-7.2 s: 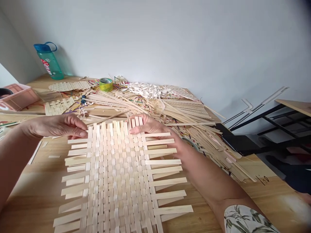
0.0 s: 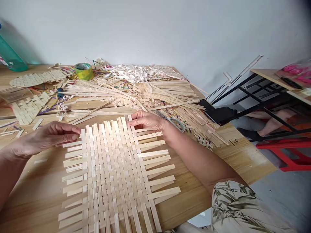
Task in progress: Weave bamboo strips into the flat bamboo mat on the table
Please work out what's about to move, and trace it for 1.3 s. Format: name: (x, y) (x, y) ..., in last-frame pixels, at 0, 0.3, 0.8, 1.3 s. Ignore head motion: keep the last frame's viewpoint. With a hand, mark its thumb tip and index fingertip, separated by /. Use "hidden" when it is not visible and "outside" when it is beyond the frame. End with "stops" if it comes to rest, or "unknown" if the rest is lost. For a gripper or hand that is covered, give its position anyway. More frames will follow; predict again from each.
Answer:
left hand: (78, 138)/(80, 137) (77, 138)/(75, 142) unknown

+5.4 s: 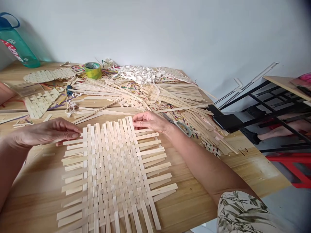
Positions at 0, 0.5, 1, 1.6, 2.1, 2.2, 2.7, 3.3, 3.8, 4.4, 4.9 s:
thin bamboo weaving strip: (107, 135) (106, 136) (105, 136) (103, 135) (105, 135) (107, 133) (110, 130) (106, 129) (105, 129) (106, 131) (113, 132)
right hand: (132, 125)/(132, 127) (131, 127)/(130, 128) (131, 127)/(130, 129) (139, 127)/(137, 128) (136, 127)/(134, 127) (136, 128)/(135, 128) (138, 127)/(135, 129) (138, 122)/(137, 126) (144, 126)/(140, 124) (135, 128)/(135, 128) (142, 129)/(142, 129)

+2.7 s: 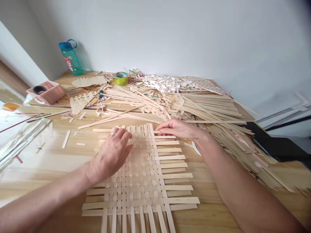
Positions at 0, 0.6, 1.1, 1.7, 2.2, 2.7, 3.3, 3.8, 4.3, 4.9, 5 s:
thin bamboo weaving strip: (129, 131) (128, 130) (127, 130) (127, 131) (132, 133) (132, 133) (134, 134) stops
left hand: (127, 141)/(129, 139) (130, 150)/(136, 142) (132, 150)/(139, 142) (131, 150)/(137, 141) (132, 151)/(133, 138) (137, 153)/(128, 131) (137, 153)/(130, 132) (137, 153)/(130, 132) (136, 152)/(131, 131) (138, 153)/(131, 134) (138, 154)/(132, 136)
right hand: (157, 132)/(153, 134) (158, 128)/(155, 132) (163, 133)/(159, 130) (154, 133)/(153, 133) (160, 135)/(160, 136) (160, 136)/(160, 135) (161, 137)/(161, 138) (167, 139)/(159, 137) (151, 144)/(153, 136) (145, 153)/(147, 138) (146, 153)/(148, 139)

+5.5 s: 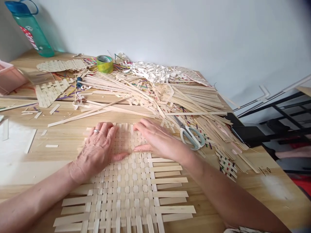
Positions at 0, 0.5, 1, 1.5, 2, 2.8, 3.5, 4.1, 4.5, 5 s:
left hand: (126, 151)/(119, 130) (125, 151)/(119, 130) (126, 151)/(118, 130) (126, 150)/(119, 131) (126, 150)/(118, 133) (128, 152)/(118, 135) (105, 145)/(98, 133) (103, 144)/(97, 130) (99, 136)/(100, 131) (100, 136)/(104, 134)
right hand: (136, 151)/(137, 136) (122, 150)/(129, 133) (121, 150)/(129, 132) (120, 149)/(128, 132) (121, 147)/(129, 132) (120, 148)/(129, 135) (123, 147)/(117, 138) (111, 147)/(111, 134) (108, 144)/(109, 132) (108, 144)/(110, 132)

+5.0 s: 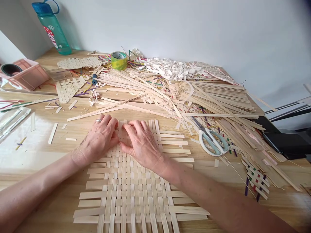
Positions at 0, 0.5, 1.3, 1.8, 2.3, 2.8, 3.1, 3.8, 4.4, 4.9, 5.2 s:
left hand: (113, 132)/(117, 131) (112, 133)/(116, 133) (114, 130)/(114, 130) (140, 132)/(141, 132) (140, 133)/(146, 129) (140, 134)/(148, 129) (140, 134)/(148, 130) (139, 134)/(147, 132) (133, 149)/(135, 145) (120, 133)/(125, 131) (119, 132)/(124, 130)
right hand: (121, 141)/(123, 129) (120, 141)/(123, 132) (129, 138)/(130, 131) (150, 139)/(157, 130) (150, 138)/(155, 129) (151, 137)/(155, 132) (151, 138)/(155, 133) (151, 137)/(156, 134) (155, 139)/(156, 136) (139, 135)/(136, 130) (138, 135)/(135, 131)

